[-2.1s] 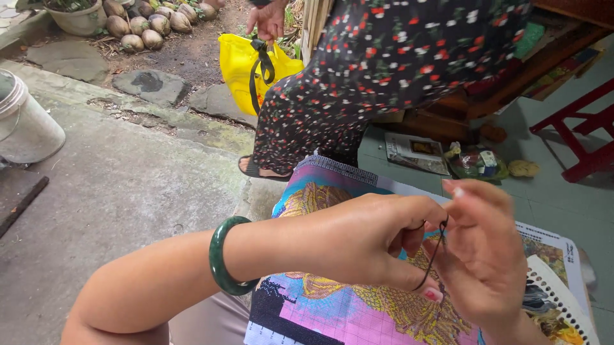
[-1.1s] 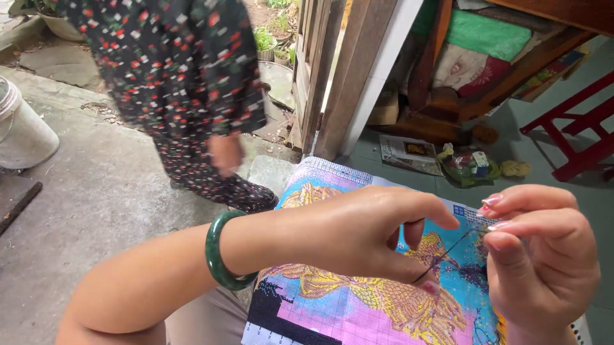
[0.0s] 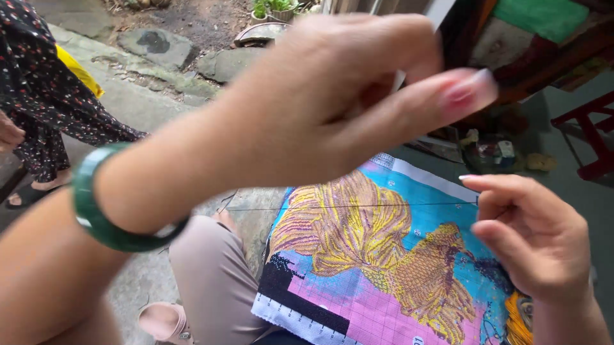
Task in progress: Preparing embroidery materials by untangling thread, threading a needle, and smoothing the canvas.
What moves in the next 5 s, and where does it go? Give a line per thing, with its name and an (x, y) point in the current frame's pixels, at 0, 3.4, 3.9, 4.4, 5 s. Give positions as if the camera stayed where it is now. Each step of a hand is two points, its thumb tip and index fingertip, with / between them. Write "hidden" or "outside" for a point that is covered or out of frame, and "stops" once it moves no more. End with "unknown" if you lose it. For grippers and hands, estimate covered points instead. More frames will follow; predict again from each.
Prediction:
black embroidery thread strand: hidden (531, 254) (420, 235) (334, 220) (334, 220)
left hand: (453, 111)/(407, 114) (312, 113)/(314, 126) unknown
right hand: (477, 226)/(470, 181) (569, 260)/(559, 254) unknown

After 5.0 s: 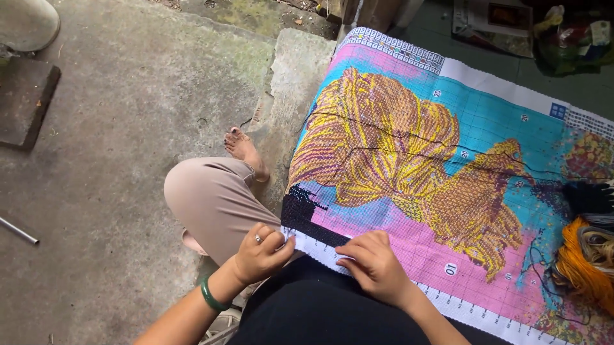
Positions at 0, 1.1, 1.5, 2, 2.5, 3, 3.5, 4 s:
black embroidery thread strand: (369, 149) (369, 149) (368, 145) (344, 136) (353, 138) (357, 123) (365, 144) (346, 155)
small sewing needle: hidden hidden (390, 183) (349, 157) (391, 178) (381, 158) (372, 139) (367, 146)
left hand: (292, 242)/(293, 240) (300, 212)/(295, 195) (390, 83)/(414, 83) (325, 75)/(382, 82) (289, 92)/(308, 75) (313, 89)/(316, 76) (349, 135)/(353, 138) (351, 126)/(348, 134)
right hand: (338, 261)/(337, 253) (398, 239)/(400, 241) (397, 192)/(389, 188) (352, 158)/(352, 159) (438, 181)/(430, 186) (407, 163)/(401, 163) (397, 158)/(393, 162) (377, 156)/(370, 148)

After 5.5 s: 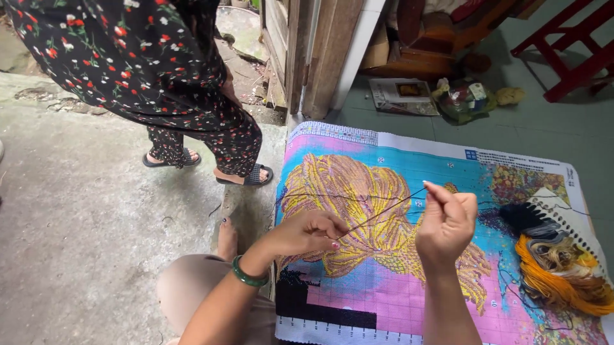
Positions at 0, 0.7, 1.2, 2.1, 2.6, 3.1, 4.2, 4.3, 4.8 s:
black embroidery thread strand: (379, 215) (337, 211) (329, 203) (336, 212) (327, 207) (330, 213) stops
left hand: (339, 247)/(339, 245) (332, 202)/(339, 192) (316, 192)/(317, 183) (333, 210)/(333, 212) (320, 197)/(323, 200) (329, 206)/(329, 207) stops
right hand: (432, 193)/(422, 188) (349, 212)/(339, 206) (351, 214)/(337, 204) (342, 215)/(343, 208) (338, 217)/(335, 215) (337, 218)/(335, 215) stops

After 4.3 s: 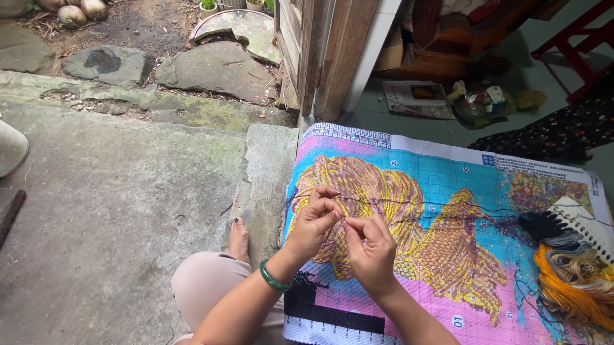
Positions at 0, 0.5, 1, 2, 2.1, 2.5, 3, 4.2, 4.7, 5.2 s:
black embroidery thread strand: (341, 219) (341, 219) (342, 219) (343, 216) (343, 216) (342, 218) (344, 217) (341, 218) (345, 218) (302, 204)
small sewing needle: (342, 220) (342, 220) (343, 220) (346, 217) (345, 217) (346, 217) (346, 217) (342, 219) (358, 210) (380, 212)
left hand: (342, 212)/(341, 214) (340, 213)/(340, 214) (341, 213)/(340, 214) (340, 216)/(346, 200) (337, 215)/(345, 194) (335, 218)/(333, 213) (341, 218)/(340, 217) (335, 219)/(338, 220) (330, 231)/(327, 233) (247, 199)/(249, 197)
right hand: (346, 225)/(345, 223) (345, 225)/(344, 223) (347, 225)/(345, 225) (350, 220)/(349, 220) (350, 221)/(349, 220) (351, 221)/(351, 218) (351, 222)/(349, 219) (346, 225)/(346, 220) (362, 217)/(362, 215) (385, 217)/(382, 215)

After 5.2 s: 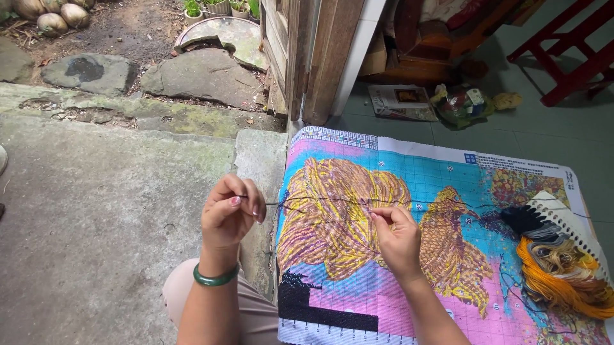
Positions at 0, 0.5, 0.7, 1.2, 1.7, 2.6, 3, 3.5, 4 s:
black embroidery thread strand: (293, 205) (276, 215) (260, 206) (361, 230) (387, 223) (372, 225) (374, 225) (371, 205) (401, 221)
left hand: (238, 201)/(240, 199) (238, 203)/(240, 201) (186, 187)/(189, 187) (350, 231)/(353, 207) (346, 224)/(349, 230) (355, 231)/(355, 236) (347, 223)/(344, 227) (237, 159)/(235, 158) (209, 151)/(211, 154)
right hand: (374, 216)/(371, 213) (301, 251)/(302, 209) (328, 235)/(322, 236) (374, 240)/(367, 241) (438, 224)/(429, 223) (372, 237)/(371, 240) (410, 234)/(410, 244) (523, 252)/(531, 258) outside

